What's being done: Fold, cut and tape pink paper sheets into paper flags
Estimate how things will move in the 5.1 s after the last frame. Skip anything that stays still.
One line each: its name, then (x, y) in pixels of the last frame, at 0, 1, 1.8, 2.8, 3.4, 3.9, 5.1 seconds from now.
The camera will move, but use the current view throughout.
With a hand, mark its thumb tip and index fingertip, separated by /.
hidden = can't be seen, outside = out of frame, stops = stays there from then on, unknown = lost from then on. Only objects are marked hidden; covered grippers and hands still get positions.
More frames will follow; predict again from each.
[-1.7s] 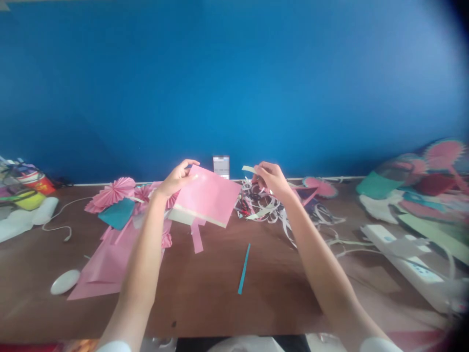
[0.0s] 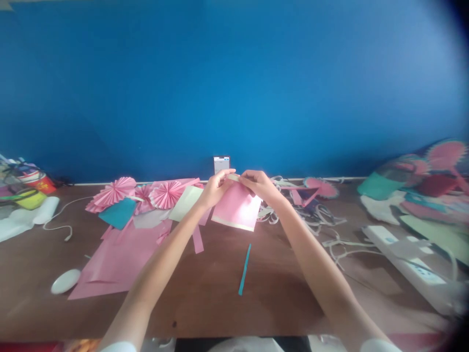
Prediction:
pink paper sheet with pale border: (237, 206) (240, 208) (236, 207) (236, 204) (236, 206) (239, 207) (220, 192)
pale yellow paper strip: (235, 178) (237, 178) (236, 177) (237, 177) (237, 179) (237, 179) (228, 171)
left hand: (234, 180)/(236, 170) (234, 180)/(236, 167) (233, 177)/(237, 168) (232, 175)/(235, 168) (234, 176)/(238, 169) (232, 175)/(235, 167) (211, 162)/(214, 154)

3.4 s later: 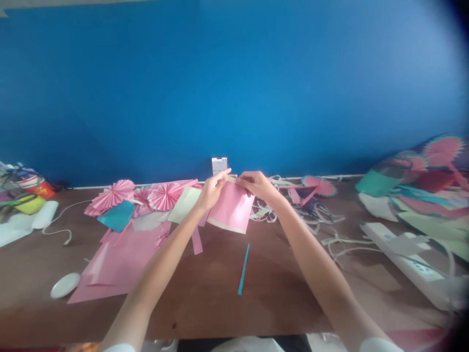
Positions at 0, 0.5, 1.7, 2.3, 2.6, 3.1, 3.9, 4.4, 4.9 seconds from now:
pink paper sheet with pale border: (232, 207) (234, 208) (216, 194) (224, 192) (224, 193) (215, 189) (216, 190) (215, 190) (227, 187)
pale yellow paper strip: (232, 180) (232, 180) (224, 172) (225, 172) (225, 172) (224, 170) (222, 172) (221, 171) (226, 170)
left hand: (229, 178)/(233, 170) (227, 176)/(230, 168) (205, 164)/(209, 155) (204, 165)/(208, 159) (204, 167)/(208, 160) (202, 168)/(208, 164) (205, 166)/(210, 164) (204, 164)/(208, 162) (195, 159)/(201, 157)
right hand: (236, 180)/(239, 187) (236, 179)/(241, 186) (240, 182)/(240, 186) (245, 176)/(245, 180) (246, 175)/(246, 179) (243, 169)/(247, 175) (241, 177)/(241, 182) (241, 177)/(241, 182) (247, 170)/(247, 174)

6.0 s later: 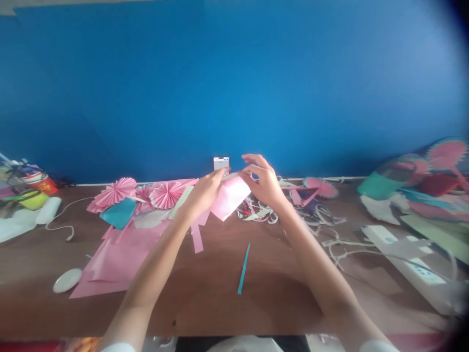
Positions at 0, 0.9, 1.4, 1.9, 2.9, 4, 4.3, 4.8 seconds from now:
pink paper sheet with pale border: (229, 197) (235, 198) (237, 198) (235, 193) (245, 194) (246, 199) (240, 199) (232, 191)
pale yellow paper strip: (232, 176) (233, 177) (236, 176) (239, 175) (240, 181) (243, 174) (227, 183) (223, 193)
left hand: (220, 182)/(231, 171) (229, 185)/(237, 176) (235, 180)/(237, 181) (234, 182)/(236, 175) (234, 192)/(243, 178) unknown
right hand: (242, 173)/(240, 177) (245, 171)/(241, 174) (243, 172)/(241, 174) (246, 171)/(244, 174) (252, 167)/(249, 171) (251, 168)/(251, 172) (236, 184)/(233, 186) (230, 193)/(227, 200)

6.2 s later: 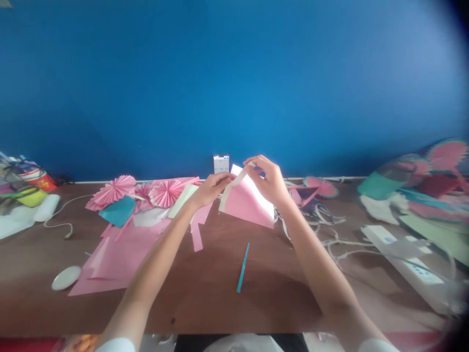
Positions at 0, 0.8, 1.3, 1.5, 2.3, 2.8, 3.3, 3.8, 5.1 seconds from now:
pink paper sheet with pale border: (248, 200) (252, 206) (252, 205) (251, 202) (247, 196) (248, 192) (243, 194) (238, 193) (229, 199)
pale yellow paper strip: (235, 182) (245, 180) (244, 181) (244, 181) (244, 174) (245, 170) (241, 172) (237, 173) (233, 175)
left hand: (232, 178)/(238, 180) (243, 196)/(247, 191) (242, 201)/(249, 185) (242, 203)/(248, 180) (236, 193)/(236, 177) (235, 188)/(229, 195) (234, 187)/(238, 182) (233, 182)/(236, 184) (233, 179)/(236, 186)
right hand: (249, 167)/(244, 170) (252, 163)/(253, 171) (249, 165)/(255, 175) (253, 163)/(256, 173) (259, 158)/(260, 167) (262, 157)/(263, 163) (256, 161)/(257, 165) (252, 163)/(252, 167) (239, 175)/(243, 175)

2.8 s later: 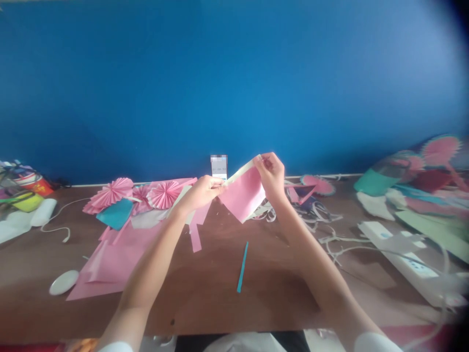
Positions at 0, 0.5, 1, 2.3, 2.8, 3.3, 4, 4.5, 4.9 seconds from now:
pink paper sheet with pale border: (244, 193) (239, 195) (234, 194) (226, 200) (233, 197) (235, 197) (234, 197) (233, 204) (232, 209)
pale yellow paper strip: (241, 171) (237, 173) (234, 173) (229, 176) (231, 177) (231, 182) (228, 182) (229, 176) (230, 177)
left hand: (231, 189)/(226, 196) (230, 188)/(234, 182) (229, 183)/(233, 184) (229, 180)/(233, 187) (231, 186)/(225, 195) (229, 190)/(222, 200) (225, 184)/(226, 186) (220, 177)/(220, 175) (220, 176)/(219, 171)
right hand: (258, 158)/(258, 164) (252, 161)/(253, 165) (247, 164)/(248, 168) (235, 176)/(239, 176) (244, 169)/(254, 166) (241, 174)/(241, 164) (234, 182)/(235, 188) (239, 182)/(233, 184) (240, 184)/(230, 177)

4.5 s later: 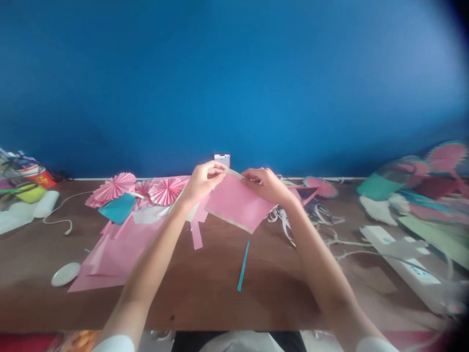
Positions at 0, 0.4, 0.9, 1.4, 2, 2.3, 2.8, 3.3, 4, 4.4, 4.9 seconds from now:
pink paper sheet with pale border: (239, 202) (237, 207) (233, 201) (226, 199) (226, 201) (225, 200) (226, 200) (228, 199) (230, 198) (237, 199) (239, 199)
left hand: (227, 175)/(227, 172) (227, 174)/(226, 169) (228, 174)/(225, 168) (234, 178)/(232, 170) (235, 179)/(235, 173) (235, 178)/(234, 174) (237, 178)/(238, 175) (238, 177)/(238, 173) (238, 177)/(243, 176) (234, 174)/(239, 172) (238, 175)/(234, 172)
right hand: (246, 180)/(239, 182) (246, 183)/(237, 176) (243, 180)/(239, 178) (237, 177)/(237, 178) (241, 177)/(239, 180) (238, 178)/(239, 180) (241, 178)/(242, 180) (246, 178)/(244, 179) (251, 179)/(247, 181) (245, 174)/(243, 173) (239, 179)/(243, 188)

